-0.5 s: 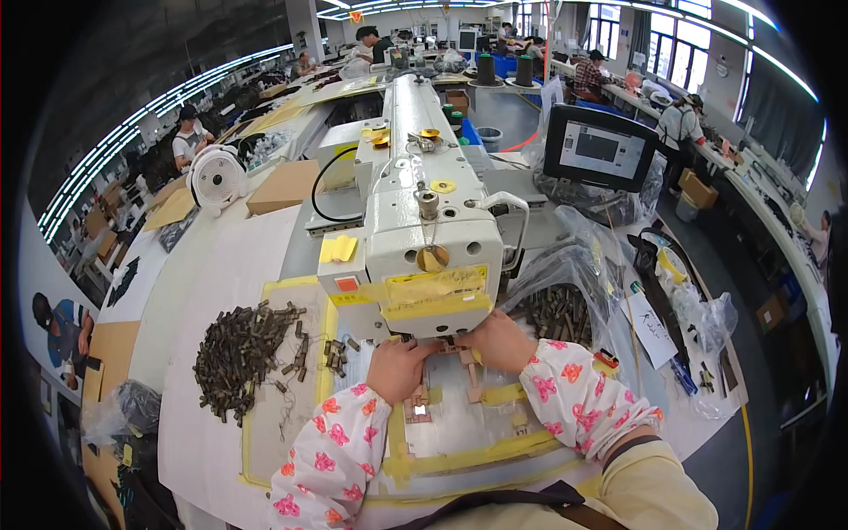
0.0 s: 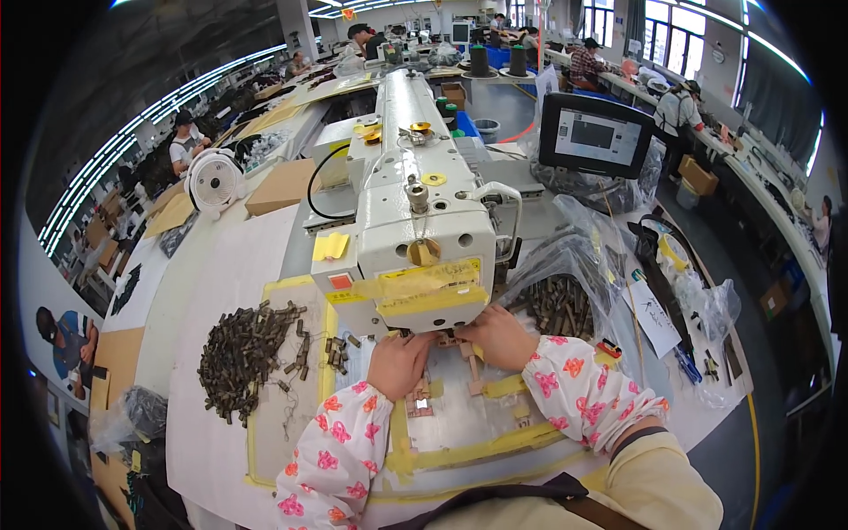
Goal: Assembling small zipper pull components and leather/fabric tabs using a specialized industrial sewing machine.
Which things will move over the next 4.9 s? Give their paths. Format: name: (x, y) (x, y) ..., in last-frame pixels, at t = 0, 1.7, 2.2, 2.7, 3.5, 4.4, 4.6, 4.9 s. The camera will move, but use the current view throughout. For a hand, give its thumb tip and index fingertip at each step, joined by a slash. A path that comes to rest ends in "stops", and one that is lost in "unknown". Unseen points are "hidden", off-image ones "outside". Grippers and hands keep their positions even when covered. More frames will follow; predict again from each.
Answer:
small dark olive fabric tab: hidden hidden (451, 348) (455, 339) stops
left hand: (420, 346)/(434, 337) (430, 349)/(438, 337) (437, 347)/(437, 348) (424, 342)/(429, 338) (421, 348)/(438, 338) (421, 348)/(438, 339) (424, 350)/(441, 340) (428, 349)/(447, 336)
right hand: (475, 342)/(460, 336) (513, 322)/(509, 316) (461, 358)/(453, 341) (483, 343)/(475, 337) (486, 330)/(477, 326) (474, 338)/(463, 334) stops

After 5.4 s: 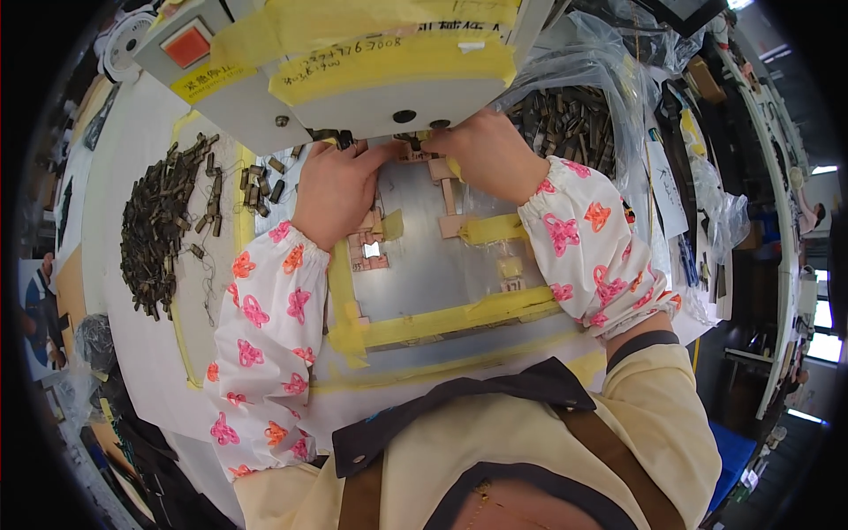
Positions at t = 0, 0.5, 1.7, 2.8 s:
small dark olive fabric tab: hidden hidden (544, 135) (427, 165)
left hand: (371, 162)/(404, 146) (367, 162)/(395, 145) (355, 166)/(368, 142) (398, 166)/(399, 160)
right hand: (453, 152)/(439, 151) (446, 151)/(433, 147) (552, 141)/(543, 127) (458, 166)/(448, 160)

